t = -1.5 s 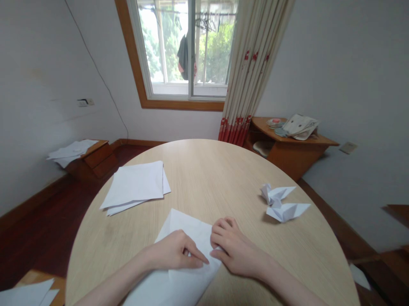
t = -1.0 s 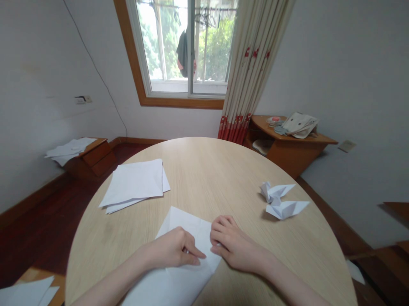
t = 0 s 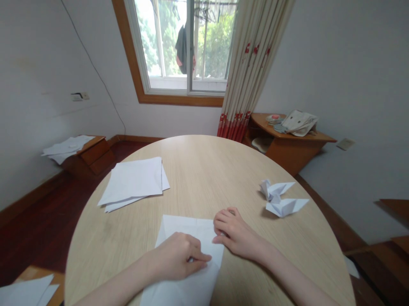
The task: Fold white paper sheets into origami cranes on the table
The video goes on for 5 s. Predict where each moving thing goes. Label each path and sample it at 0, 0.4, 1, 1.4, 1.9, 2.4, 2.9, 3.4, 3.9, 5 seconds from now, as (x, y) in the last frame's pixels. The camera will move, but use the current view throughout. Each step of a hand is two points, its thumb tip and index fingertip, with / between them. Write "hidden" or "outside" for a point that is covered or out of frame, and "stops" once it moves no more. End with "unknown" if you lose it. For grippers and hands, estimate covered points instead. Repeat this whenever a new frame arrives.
left hand: (205, 265)/(212, 265) (204, 264)/(212, 263) (203, 264)/(210, 260) (203, 263)/(209, 262) (205, 262)/(202, 266) (204, 260)/(200, 265) (202, 252)/(195, 260) stops
right hand: (212, 235)/(220, 238) (212, 236)/(219, 238) (213, 237)/(219, 238) (215, 234)/(222, 234) (221, 220)/(226, 220) (223, 211)/(227, 216) (217, 230)/(226, 239) (219, 248)/(233, 258) (222, 252)/(234, 262) (222, 212)/(227, 223)

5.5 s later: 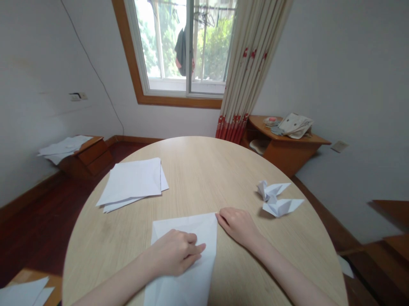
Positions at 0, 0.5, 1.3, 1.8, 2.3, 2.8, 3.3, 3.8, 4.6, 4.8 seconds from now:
white square paper sheet: (181, 258) (183, 256) (188, 254) (188, 250) (195, 236) (199, 220) (204, 211) (204, 209) (202, 213) (205, 215)
left hand: (202, 252)/(194, 261) (197, 245)/(201, 243) (205, 270)/(197, 246) (204, 272)/(195, 240) (203, 249)/(191, 228) (199, 242)/(195, 228) (198, 239)/(201, 224) (197, 233)/(198, 221) (187, 219)/(188, 208) (189, 223)/(191, 209)
right hand: (218, 214)/(222, 222) (211, 221)/(205, 222) (212, 234)/(210, 227) (213, 248)/(206, 222) (215, 258)/(203, 219) (210, 251)/(204, 213) (209, 230)/(210, 205) (211, 226)/(209, 207) (216, 234)/(205, 228) (217, 234)/(205, 226)

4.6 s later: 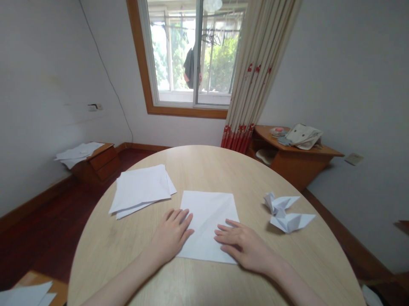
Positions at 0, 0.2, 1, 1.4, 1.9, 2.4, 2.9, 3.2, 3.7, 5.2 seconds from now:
white square paper sheet: (208, 224) (211, 226) (213, 219) (213, 217) (213, 214) (213, 213) (215, 214) (214, 217) (214, 220) (210, 232)
left hand: (192, 229)/(193, 218) (194, 234)/(197, 219) (203, 257)/(206, 232) (201, 242)/(205, 236) (198, 235)/(206, 234) (197, 232)/(194, 238) (198, 237)/(195, 239) (203, 244)/(200, 246) (206, 258)/(202, 263) (211, 299)/(220, 254)
right hand: (222, 247)/(211, 240) (223, 248)/(211, 237) (223, 280)/(208, 229) (236, 264)/(209, 237) (229, 248)/(219, 247) (231, 217)/(230, 226) (234, 212)/(235, 215) (234, 216)/(231, 200) (220, 232)/(217, 233) (219, 235)/(215, 240)

